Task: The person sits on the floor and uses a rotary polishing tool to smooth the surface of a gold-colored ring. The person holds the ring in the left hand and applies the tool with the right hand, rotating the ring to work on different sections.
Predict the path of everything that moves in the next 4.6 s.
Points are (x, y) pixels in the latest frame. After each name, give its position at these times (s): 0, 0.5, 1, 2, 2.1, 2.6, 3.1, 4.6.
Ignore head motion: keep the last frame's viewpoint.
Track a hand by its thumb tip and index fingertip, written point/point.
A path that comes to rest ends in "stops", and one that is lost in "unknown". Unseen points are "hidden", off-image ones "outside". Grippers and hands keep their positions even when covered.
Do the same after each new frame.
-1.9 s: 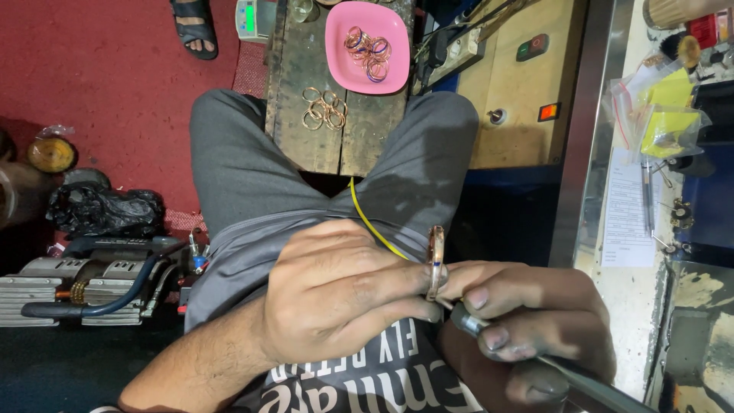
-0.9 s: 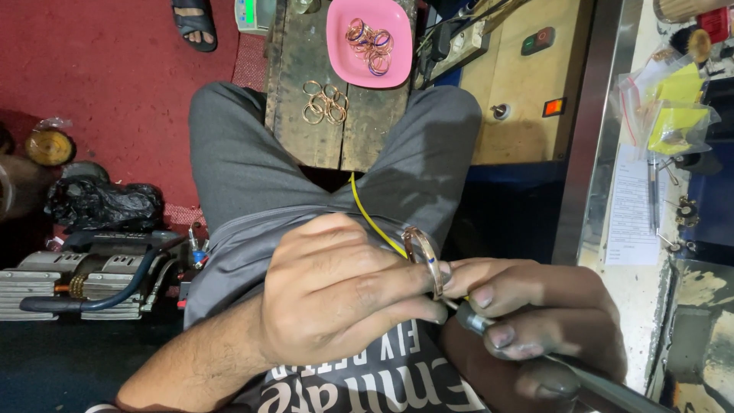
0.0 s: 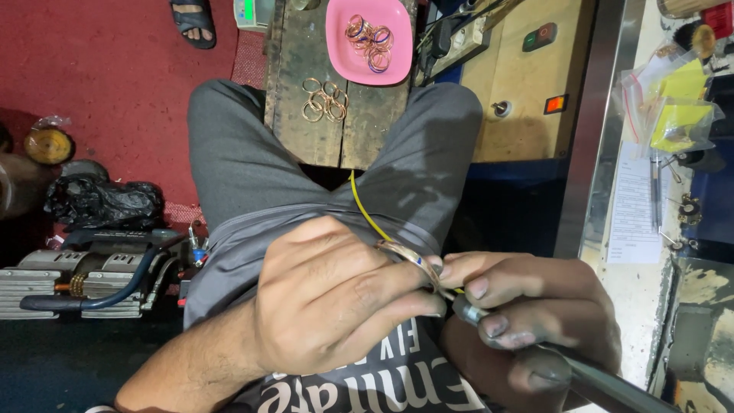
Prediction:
right hand: (545, 359)/(505, 332) (563, 356)/(505, 326) (556, 336)/(503, 326) (551, 352)/(505, 328) (556, 357)/(505, 325) (565, 352)/(513, 324) (555, 361)/(509, 324) (564, 355)/(499, 334)

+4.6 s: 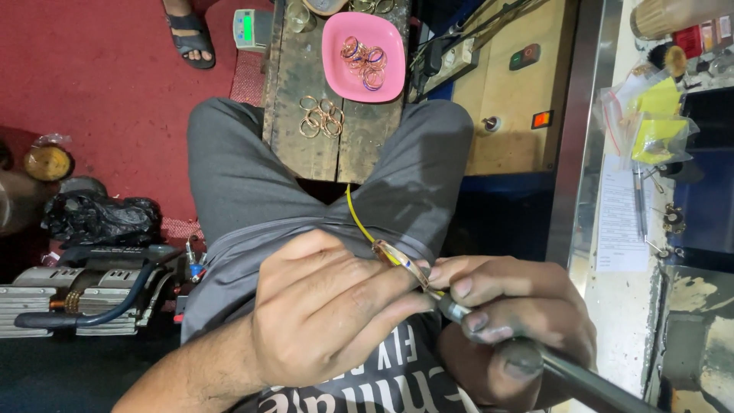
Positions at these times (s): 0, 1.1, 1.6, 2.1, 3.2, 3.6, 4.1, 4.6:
gold ring with blue mark: (401, 263) (404, 257) (399, 256) (398, 258) (409, 255) (416, 255) stops

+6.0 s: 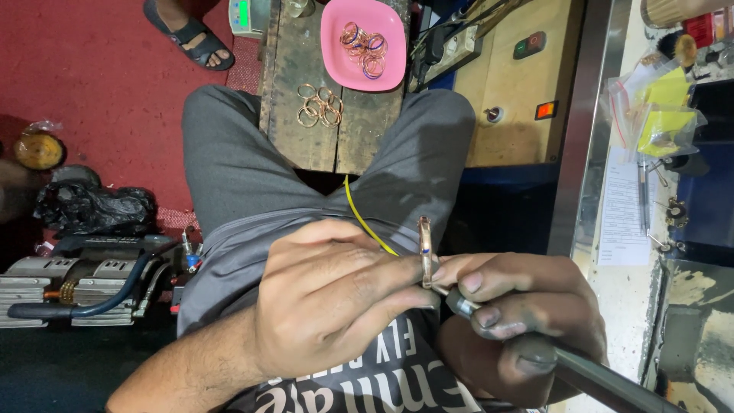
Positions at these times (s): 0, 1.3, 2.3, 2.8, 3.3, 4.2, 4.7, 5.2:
gold ring with blue mark: (425, 251) (405, 252) (399, 254) (400, 251) (405, 250) (412, 248) (416, 248) (405, 249)
rotary polishing tool: (545, 353) (540, 349) (535, 342) (540, 341) stops
right hand: (540, 348)/(492, 323) (545, 338)/(489, 321) (530, 334)/(480, 311) (535, 328)/(482, 306) (546, 335)/(485, 307) stops

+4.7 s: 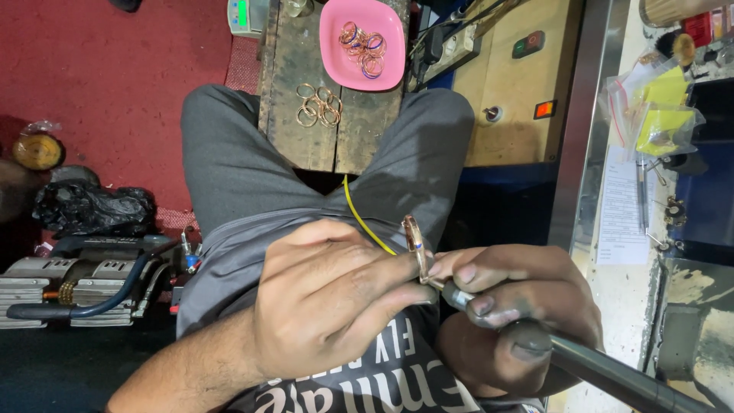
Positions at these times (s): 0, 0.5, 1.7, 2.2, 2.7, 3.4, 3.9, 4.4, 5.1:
gold ring with blue mark: (414, 248) (403, 249) (394, 250) (397, 250) (403, 248) (414, 254) (418, 248) (424, 244) (401, 185)
rotary polishing tool: (542, 343) (539, 343) (538, 336) (545, 340) (552, 343) (602, 362) (593, 336) (574, 345) (573, 333)
left hand: (425, 293)/(419, 267) (428, 292)/(418, 263) (429, 281)/(412, 260) (432, 285)/(415, 264) (432, 286)/(421, 261) (436, 301)/(424, 272) (426, 289)/(423, 278) (423, 279)/(420, 269) (404, 228)/(402, 180)
right hand: (542, 335)/(484, 309) (537, 334)/(483, 310) (519, 310)/(473, 296) (531, 317)/(475, 301) (536, 317)/(481, 306) (568, 360)/(531, 327) (578, 328)/(530, 281) (531, 312)/(564, 297) (539, 327)/(571, 273)

